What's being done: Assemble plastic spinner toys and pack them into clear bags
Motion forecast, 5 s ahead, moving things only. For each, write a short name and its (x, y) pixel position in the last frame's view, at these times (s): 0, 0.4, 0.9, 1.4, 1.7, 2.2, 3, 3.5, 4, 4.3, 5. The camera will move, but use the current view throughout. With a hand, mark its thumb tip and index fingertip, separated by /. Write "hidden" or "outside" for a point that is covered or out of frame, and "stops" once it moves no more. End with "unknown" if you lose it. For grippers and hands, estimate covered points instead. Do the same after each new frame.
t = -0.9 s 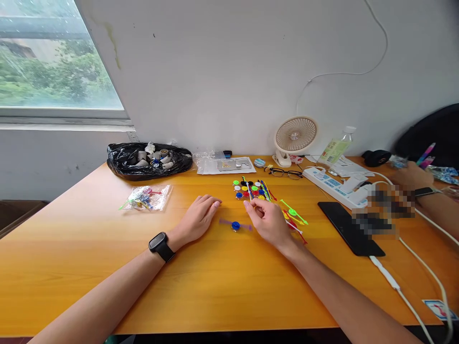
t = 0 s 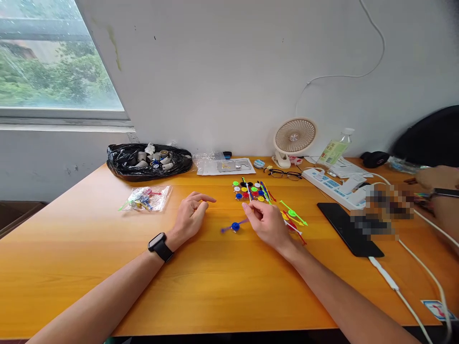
blue plastic arrow spinner: (235, 226) (235, 226) (235, 226) (235, 226) (235, 226) (235, 226) (235, 226) (238, 218) (237, 217) (241, 217) (229, 216)
green plastic arrow spinner: (292, 213) (292, 213) hidden hidden hidden hidden (236, 252) (239, 222) (239, 222) (245, 224) (237, 218)
yellow plastic arrow spinner: (285, 217) (285, 217) (280, 214) (275, 211) (273, 210) (275, 226) (239, 258) (237, 241) (236, 225) (234, 225) (231, 223)
white plastic arrow spinner: (289, 225) (289, 225) (285, 222) (281, 220) (279, 220) (279, 223) (228, 268) (238, 228) (242, 232) (242, 232) (239, 228)
red plastic arrow spinner: (293, 227) (293, 227) (293, 227) (293, 227) (293, 227) (293, 227) (293, 227) (293, 227) (293, 227) (293, 227) (248, 229)
black plastic arrow spinner: hidden hidden (273, 220) (273, 220) (277, 219) (280, 227) (228, 270) (230, 228) (229, 230) (227, 229) (222, 227)
left hand: (205, 202)/(203, 219) (208, 197)/(211, 191) (205, 202)/(214, 199) (213, 207)/(219, 197) (214, 209)/(220, 200) (217, 211)/(223, 203) (224, 210)/(229, 212) (238, 240)/(238, 218) (243, 243)/(246, 212) (245, 246)/(255, 226) (235, 230)/(238, 213)
right hand: (244, 205)/(253, 219) (244, 205)/(254, 220) (261, 191)/(268, 205) (270, 201)/(277, 193) (275, 217)/(275, 206) (285, 230)/(278, 223) (238, 272)/(231, 265) (232, 232)/(233, 211) (268, 233)/(262, 209) (278, 227)/(273, 215) (234, 238)/(235, 210)

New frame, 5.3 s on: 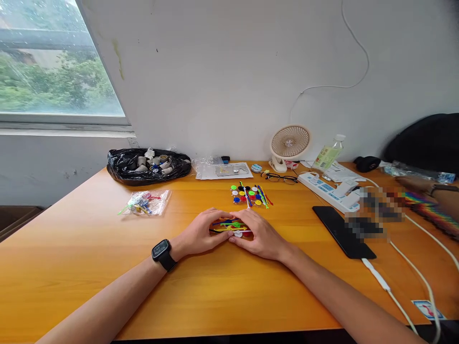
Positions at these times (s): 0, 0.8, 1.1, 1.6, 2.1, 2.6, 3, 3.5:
clear plastic bag: hidden (200, 166) (206, 167) (217, 183) (214, 182) (213, 176) (214, 182) (215, 184)
left hand: (233, 233)/(236, 219) (204, 172)/(203, 170) (198, 164)/(198, 162) (205, 169)/(207, 156) (207, 170)/(206, 174) (184, 158)/(212, 170) (216, 195)/(231, 179) (217, 196)/(233, 178)
right hand: (232, 239)/(229, 215) (241, 184)/(235, 178) (249, 145)/(246, 147) (227, 184)/(229, 180) (237, 177)/(243, 173) (226, 181)/(227, 180) (226, 176)/(228, 174) (227, 201)/(218, 194)

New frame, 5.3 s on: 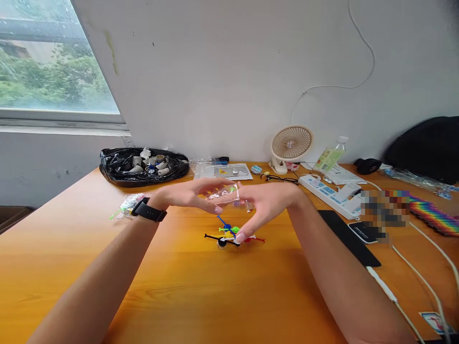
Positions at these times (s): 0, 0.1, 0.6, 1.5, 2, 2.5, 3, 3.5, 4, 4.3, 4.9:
blue plastic arrow spinner: (227, 226) (227, 226) (227, 226) (227, 227) (230, 176) (222, 182) (217, 187) (198, 212) (197, 212) stops
green plastic arrow spinner: (235, 230) (235, 230) (235, 230) (235, 230) (235, 230) (235, 230) (235, 230) (235, 230) (235, 230) (237, 230) (241, 169)
clear plastic bag: (222, 195) (223, 195) (205, 189) (200, 184) (193, 190) (200, 192) (200, 195) (197, 201) (198, 201) (197, 201) (194, 198)
left hand: (224, 213)/(239, 186) (223, 214)/(241, 187) (202, 201)/(203, 186) (195, 189)/(202, 175) (200, 188)/(212, 183) (203, 188)/(221, 185) (207, 190)/(223, 185) (208, 192)/(221, 188) (209, 192)/(220, 190) (209, 191)/(219, 189) (202, 185)/(218, 184)
right hand: (243, 243)/(211, 208) (243, 241)/(209, 207) (229, 197)/(229, 194) (220, 236)/(212, 225) (240, 165)/(240, 164) (232, 172)/(234, 170) (228, 178)/(228, 177) (241, 172)/(240, 177) (233, 230)/(230, 228) (225, 234)/(226, 232) (250, 160)/(252, 161)

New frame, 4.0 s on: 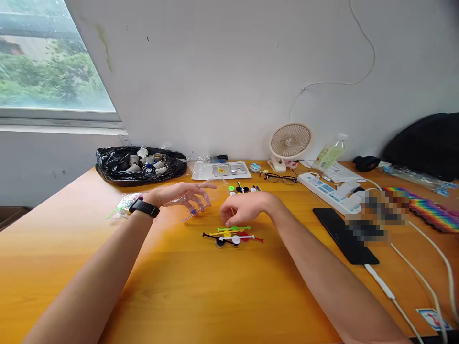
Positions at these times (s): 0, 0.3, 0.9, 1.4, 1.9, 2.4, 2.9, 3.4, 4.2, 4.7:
green plastic arrow spinner: (235, 228) (235, 229) (238, 167) (215, 190) (199, 202) (198, 203) (197, 201) (201, 201) (201, 197) (214, 200)
yellow plastic arrow spinner: (227, 233) (227, 233) (227, 233) (227, 233) (227, 233) (227, 231) (230, 190) (237, 166) (209, 195) (216, 194)
clear plastic bag: (195, 200) (195, 200) (191, 197) (196, 196) (196, 196) (195, 198) (194, 197) (196, 196) (204, 194) (215, 200)
left hand: (206, 191)/(217, 188) (206, 190)/(217, 188) (199, 184)/(215, 183) (203, 183)/(219, 179) (204, 183)/(215, 182) (204, 185)/(214, 183) (201, 183)/(213, 181) (202, 181)/(218, 180) (208, 182)/(221, 177) (215, 196)/(227, 200)
right hand: (231, 229)/(228, 227) (222, 233)/(224, 231) (247, 158)/(249, 160) (226, 177)/(225, 179) (238, 210)/(241, 209) (223, 234)/(224, 231) (226, 181)/(230, 183) (241, 157)/(246, 161) (225, 174)/(221, 174) (227, 168)/(224, 172)

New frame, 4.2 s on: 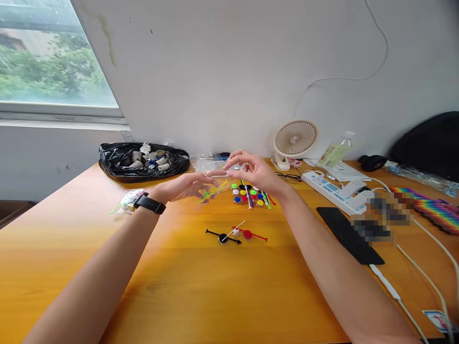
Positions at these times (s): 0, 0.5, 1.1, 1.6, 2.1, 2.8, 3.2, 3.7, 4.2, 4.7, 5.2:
green plastic arrow spinner: (205, 194) (219, 197) (199, 178) (205, 198) (212, 203) (212, 203) (213, 205) (211, 202) (209, 202) (206, 202) (215, 206)
yellow plastic arrow spinner: (213, 192) (221, 192) (201, 175) (206, 191) (214, 196) (214, 196) (215, 197) (212, 195) (210, 196) (207, 195) (215, 197)
white plastic arrow spinner: (235, 231) (235, 231) (235, 231) (235, 234) (234, 231) (226, 167) (222, 176) (217, 195) (215, 198) (213, 197) (219, 202)
red plastic arrow spinner: (247, 234) (247, 234) (247, 234) (247, 234) (247, 234) (247, 234) (247, 234) (247, 234) (247, 234) (248, 234) (227, 190)
clear plastic bag: (208, 191) (219, 197) (198, 169) (202, 183) (209, 192) (209, 193) (210, 194) (208, 192) (207, 192) (204, 189) (210, 195)
left hand: (212, 179)/(225, 174) (219, 194)/(231, 198) (214, 184)/(207, 179) (220, 201)/(211, 196) (224, 213)/(218, 199) (224, 210)/(216, 200) (224, 211)/(218, 199) (223, 208)/(217, 193) (223, 208)/(217, 195) (219, 202)/(214, 193) (224, 212)/(220, 195)
right hand: (229, 171)/(225, 171) (232, 166)/(229, 169) (236, 223)/(233, 219) (235, 233)/(231, 235) (242, 221)/(234, 220) (238, 159)/(236, 159) (228, 165)/(221, 171) (229, 173)/(230, 177) (223, 191)/(239, 196) (252, 244)/(251, 231) (235, 199)/(225, 197)

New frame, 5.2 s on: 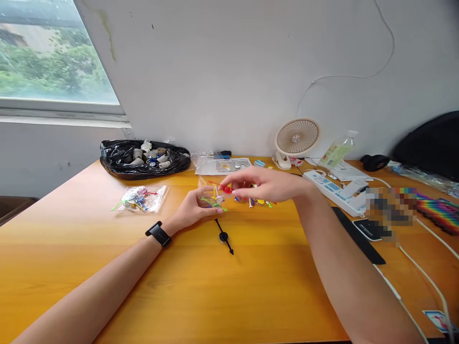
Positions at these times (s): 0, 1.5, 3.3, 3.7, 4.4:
red plastic arrow spinner: (228, 188) (207, 200) (209, 206) (211, 209) hidden
black plastic arrow spinner: (224, 236) (224, 236) (210, 178) (218, 169) (224, 200)
left hand: (225, 210)/(220, 193) (227, 211)/(219, 208) (218, 194)/(215, 203) (220, 197)/(222, 198) (222, 197)/(224, 198)
right hand: (235, 197)/(226, 195) (217, 189)/(207, 193) (216, 177)/(220, 178) (225, 166)/(225, 175) (224, 190)/(235, 197)

